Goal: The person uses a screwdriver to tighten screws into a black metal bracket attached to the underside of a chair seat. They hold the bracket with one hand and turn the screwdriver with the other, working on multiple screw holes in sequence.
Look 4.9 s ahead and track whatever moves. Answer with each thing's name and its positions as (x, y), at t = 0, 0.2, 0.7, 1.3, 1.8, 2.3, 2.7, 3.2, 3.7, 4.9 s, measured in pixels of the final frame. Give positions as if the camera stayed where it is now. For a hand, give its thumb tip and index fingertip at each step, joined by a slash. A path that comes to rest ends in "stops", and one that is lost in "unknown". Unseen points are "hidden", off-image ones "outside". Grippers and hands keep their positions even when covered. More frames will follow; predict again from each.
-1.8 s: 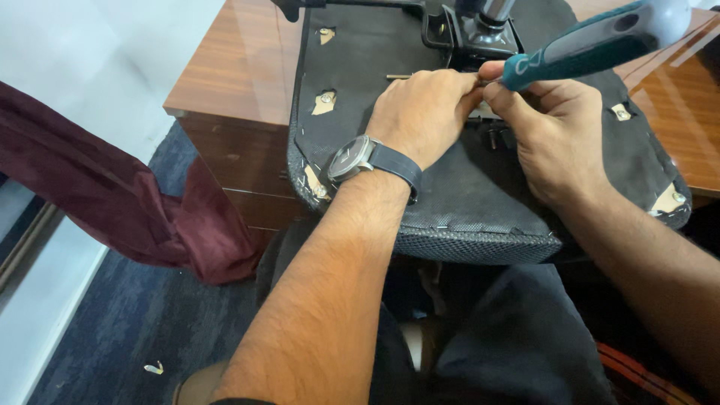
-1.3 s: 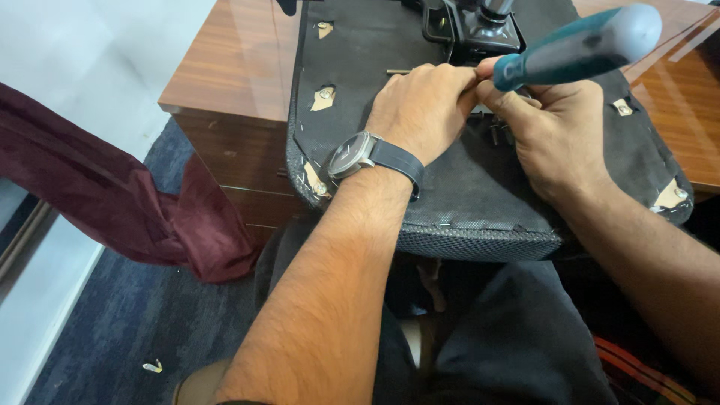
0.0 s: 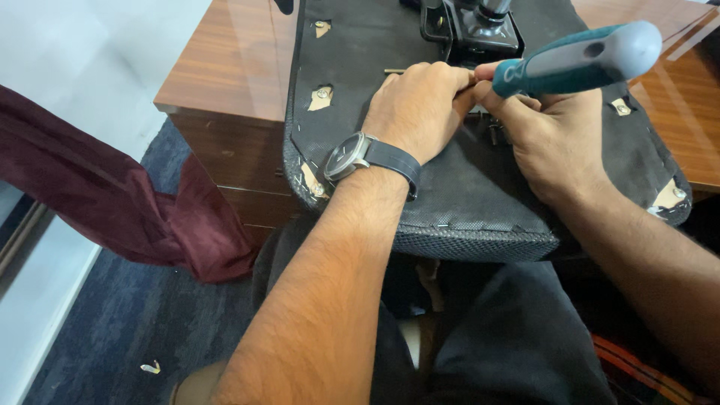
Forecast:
teal and grey screwdriver: (560, 66) (586, 60) (568, 57) (576, 52) (567, 50) (552, 53) (552, 55) (555, 57) (570, 39) (573, 55)
right hand: (480, 89)/(478, 78) (491, 80)/(490, 71) (488, 84)/(486, 75) (487, 87)/(484, 71) (485, 83)/(482, 74) (488, 90)/(480, 72) (484, 86)/(480, 69) (490, 89)/(483, 76) (492, 78)/(484, 69) (488, 84)/(484, 72)

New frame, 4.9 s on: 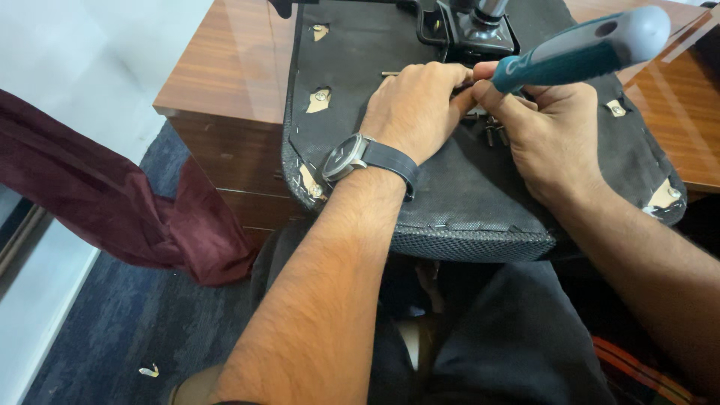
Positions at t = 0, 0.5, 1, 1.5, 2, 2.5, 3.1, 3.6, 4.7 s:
teal and grey screwdriver: (562, 56) (565, 46) (551, 55) (556, 42) (567, 50) (561, 43) (545, 39) (538, 51) (548, 36)

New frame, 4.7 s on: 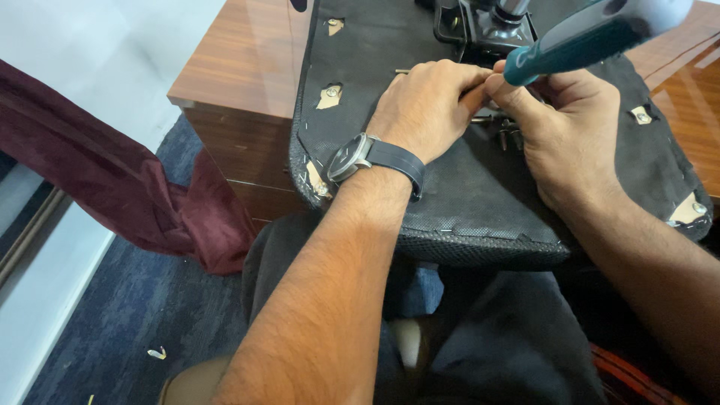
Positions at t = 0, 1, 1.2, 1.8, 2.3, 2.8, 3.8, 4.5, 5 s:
teal and grey screwdriver: (574, 42) (573, 37) (590, 44) (572, 40) (566, 38) (577, 39) (566, 43) (571, 80) (576, 50)
left hand: (490, 88)/(488, 88) (495, 86)/(487, 89) (495, 88)/(490, 82) (491, 82)/(493, 75) (487, 84)/(485, 83) (489, 85)/(488, 84) (485, 90)/(480, 93) (483, 98)/(474, 97) (488, 88)/(480, 88)
right hand: (496, 83)/(496, 72) (503, 77)/(493, 63) (502, 80)/(501, 68) (504, 85)/(499, 69) (496, 75)/(492, 76) (500, 77)/(495, 67) (492, 82)/(487, 69) (490, 98)/(486, 86) (493, 86)/(491, 77)

